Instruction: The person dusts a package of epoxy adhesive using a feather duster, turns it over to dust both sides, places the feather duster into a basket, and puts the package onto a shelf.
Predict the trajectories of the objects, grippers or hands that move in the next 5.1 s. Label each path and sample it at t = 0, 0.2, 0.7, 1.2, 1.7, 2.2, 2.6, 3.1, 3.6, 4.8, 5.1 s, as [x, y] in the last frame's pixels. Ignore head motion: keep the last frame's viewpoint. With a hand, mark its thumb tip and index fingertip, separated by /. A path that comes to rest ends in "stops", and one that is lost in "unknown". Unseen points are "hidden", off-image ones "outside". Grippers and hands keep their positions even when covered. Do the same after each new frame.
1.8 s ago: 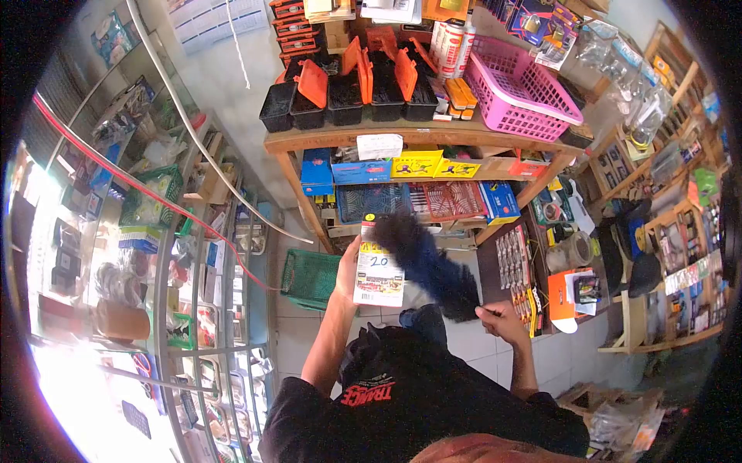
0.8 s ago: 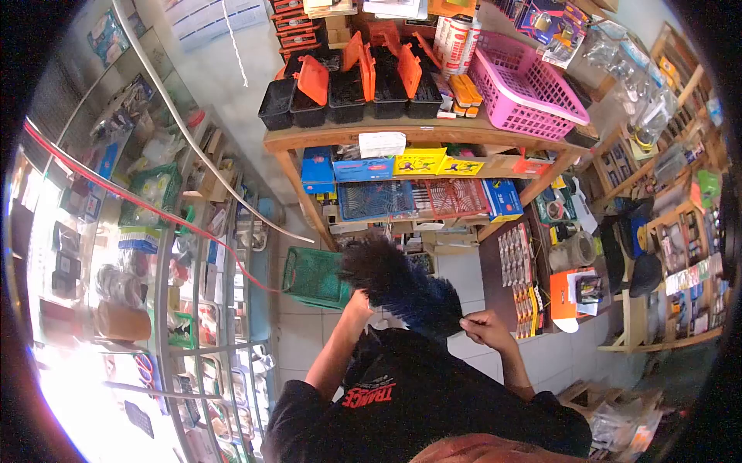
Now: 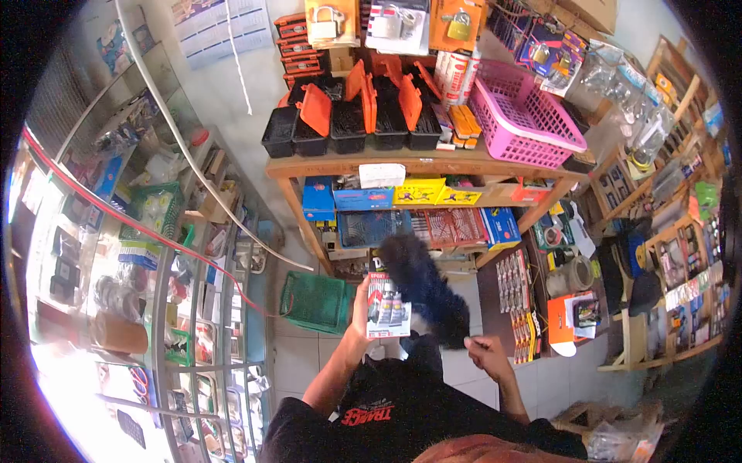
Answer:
black feather duster: [427, 292] [423, 287] [381, 282] [390, 290] [388, 288] [400, 271] [403, 302] [379, 347] [398, 356] [415, 315] [411, 315]
Dextone epoxy adhesive package: [388, 299] [382, 297] [392, 332] [388, 337] [409, 355] [394, 333] [405, 354] [418, 335] hidden [456, 359] [420, 351]
left hand: [368, 276]/[393, 278] [360, 275]/[378, 277] [372, 298]/[404, 305] [355, 305]/[395, 313] [385, 327]/[427, 330] [361, 298]/[407, 300] [388, 323]/[416, 332] [407, 337]/[424, 330] [416, 347]/[437, 336] [442, 330]/[465, 332] [396, 327]/[430, 334]
right hand: [467, 341]/[475, 357] [465, 336]/[473, 350] [455, 318]/[456, 323] [460, 321]/[463, 320] [457, 344]/[461, 329] [468, 330]/[475, 327] [448, 365]/[453, 354] [453, 385]/[449, 369] [480, 374]/[487, 373] [497, 334]/[496, 340] [490, 330]/[491, 336]

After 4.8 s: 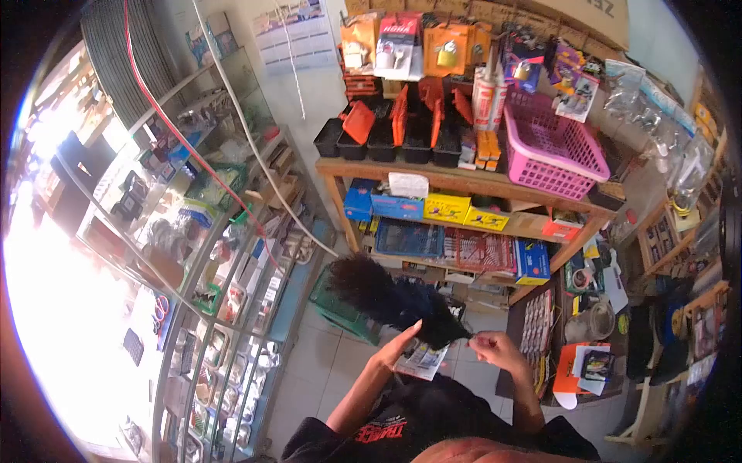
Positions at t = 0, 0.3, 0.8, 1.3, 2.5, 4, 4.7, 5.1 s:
black feather duster: [400, 303] [405, 310] [390, 293] [424, 288] [455, 288] [415, 244] [462, 265] [452, 238]
Dextone epoxy adhesive package: [424, 353] [395, 336] [388, 339] [419, 322] [478, 329] [434, 280] [449, 285] [460, 306]
left hand: [416, 319]/[442, 332] [379, 307]/[411, 325] [388, 307]/[408, 325] [404, 294]/[436, 304] [485, 305]/[493, 317] [405, 254]/[428, 261] [429, 248]/[438, 253] [448, 268]/[458, 270]
right hand: [473, 344]/[472, 351] [473, 342]/[474, 349] [446, 338]/[449, 347] [486, 318]/[490, 333] [512, 320]/[514, 331] [470, 274]/[477, 283] [516, 288]/[518, 302] [519, 271]/[519, 279]

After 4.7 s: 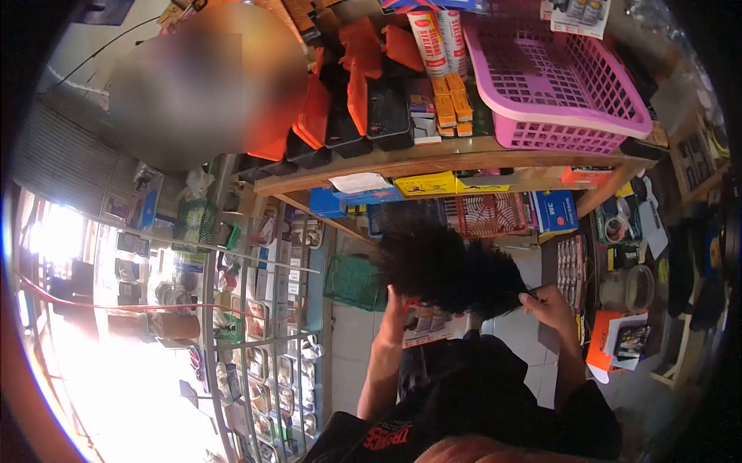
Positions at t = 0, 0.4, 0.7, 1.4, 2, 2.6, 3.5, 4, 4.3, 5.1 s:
black feather duster: [450, 273] [410, 281] [403, 302] [405, 319] [397, 310] [403, 244] [394, 243] [393, 238] [406, 266] [415, 310]
Dextone epoxy adhesive package: [425, 321] [441, 346] [437, 355] [427, 367] [398, 356] [445, 329] [427, 306] [405, 298] [447, 298] [462, 263]
left hand: [390, 283]/[411, 274] [420, 301]/[439, 294] [402, 315]/[420, 305] [384, 322]/[403, 309] [345, 328]/[351, 316] [403, 311]/[451, 305] [393, 271]/[399, 253] [348, 265]/[390, 239] [393, 285]/[435, 261] [407, 285]/[431, 262]
right hand: [522, 300]/[527, 312] [511, 313]/[515, 316] [494, 314]/[503, 323] [490, 320]/[502, 331] [497, 336]/[490, 323] [508, 318]/[509, 302] [504, 307]/[502, 290] [529, 310]/[526, 289] [542, 318]/[536, 294] [539, 346]/[535, 326]

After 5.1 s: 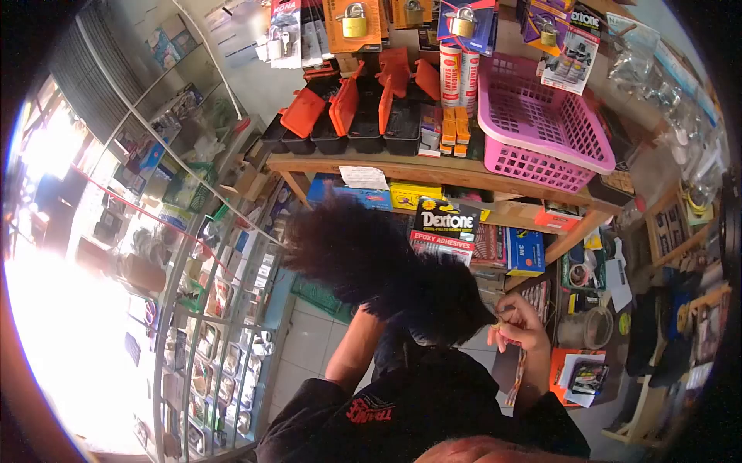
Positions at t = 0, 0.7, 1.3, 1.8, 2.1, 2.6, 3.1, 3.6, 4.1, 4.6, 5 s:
black feather duster: [394, 278] [405, 253] [398, 244] [395, 234] [415, 200] [426, 220] [446, 230] [447, 233] [454, 222] [485, 222] [488, 219]
Dextone epoxy adhesive package: [441, 249] [464, 233] [457, 217] [443, 210] [434, 275] [437, 291] [464, 290] [472, 284] [483, 275] [476, 267] [481, 274]
left hand: [391, 256]/[413, 246] [415, 229]/[433, 224] [409, 217]/[426, 215] [409, 213]/[426, 211] [408, 223]/[425, 219] [415, 235]/[432, 232] [464, 265]/[478, 263] [447, 242]/[461, 236] [488, 255]/[489, 266] [469, 233]/[474, 236] [477, 234]/[488, 240]
right hand: [502, 327]/[499, 308] [512, 318]/[510, 301] [508, 304]/[504, 284] [510, 299]/[506, 279] [528, 270]/[522, 251] [516, 285]/[512, 274] [545, 287]/[550, 273] [556, 279]/[563, 262] [557, 278]/[565, 263] [564, 282]/[559, 276] [565, 291]/[562, 281]

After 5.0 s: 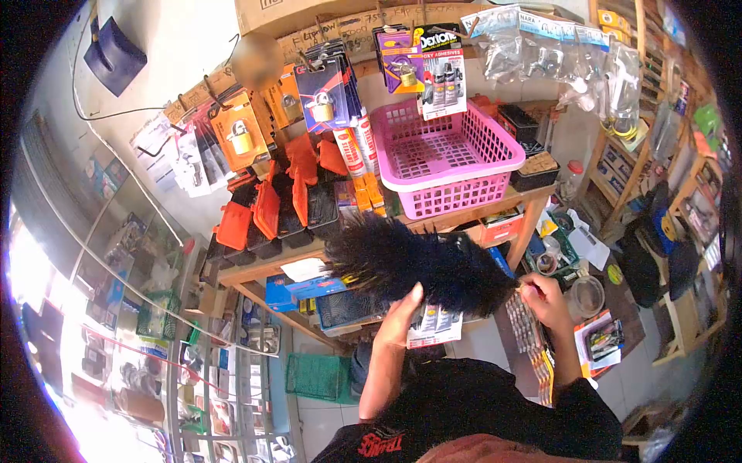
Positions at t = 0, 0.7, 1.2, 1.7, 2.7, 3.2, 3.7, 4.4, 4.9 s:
black feather duster: [423, 264] [418, 287] [408, 287] [421, 264] [398, 297] [415, 279] [426, 317] [421, 333] [427, 312]
Dextone epoxy adhesive package: [435, 315] [374, 288] [360, 245] [369, 228] [326, 255] [355, 256] [345, 241] [340, 236] [349, 228]
left hand: [413, 283]/[429, 282] [356, 270]/[382, 254] [343, 251]/[373, 225] [350, 232]/[375, 206] [294, 251]/[321, 223] [328, 251]/[353, 227] [295, 231]/[337, 196] [289, 233]/[332, 191] [300, 226]/[346, 186]
right hand: [524, 289]/[518, 283] [477, 346]/[473, 346] [469, 345]/[481, 353] [475, 336]/[488, 347] [449, 369]/[461, 373] [462, 356]/[464, 364] [461, 382]/[470, 390] [472, 384]/[483, 392] [474, 373]/[488, 377]

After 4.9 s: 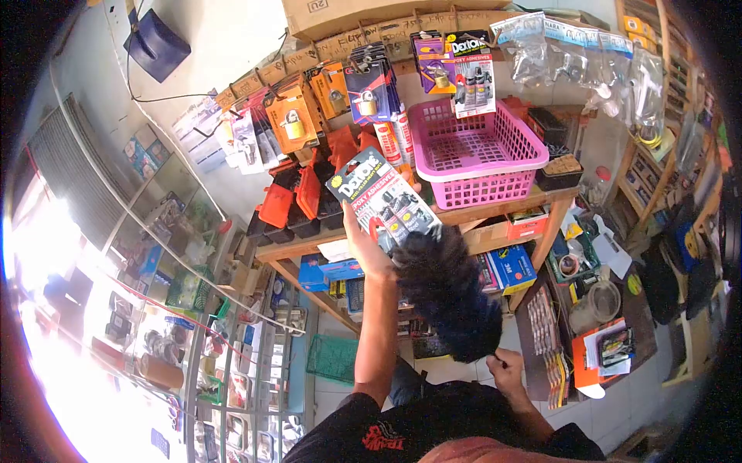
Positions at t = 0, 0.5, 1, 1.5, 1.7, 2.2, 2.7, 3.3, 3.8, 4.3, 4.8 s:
black feather duster: [450, 295] [451, 301] [447, 302] [439, 294] [439, 294] [438, 304] [441, 290] [429, 311] [433, 315] [445, 305] [450, 297]
Dextone epoxy adhesive package: [386, 206] [397, 209] [405, 218] [403, 217] [402, 214] [405, 223] [409, 228] [382, 275] [382, 267] [414, 264] [413, 277]
left hand: [345, 201]/[385, 171] [357, 201]/[394, 172] [384, 219]/[399, 198] [388, 218]/[408, 205] [393, 218]/[414, 205] [387, 226]/[413, 215] [387, 237]/[420, 219] [379, 275]/[405, 263] [384, 273]/[409, 262] [384, 244]/[410, 237] [382, 249]/[409, 240]
right hand: [487, 358]/[500, 364] [487, 360]/[497, 365] [478, 361]/[490, 368] [471, 357]/[480, 365] [470, 358]/[479, 366] [467, 364]/[477, 371] [475, 354]/[485, 360] [477, 375]/[484, 382] [476, 373]/[476, 377] [513, 337]/[511, 328] [518, 330]/[517, 319]

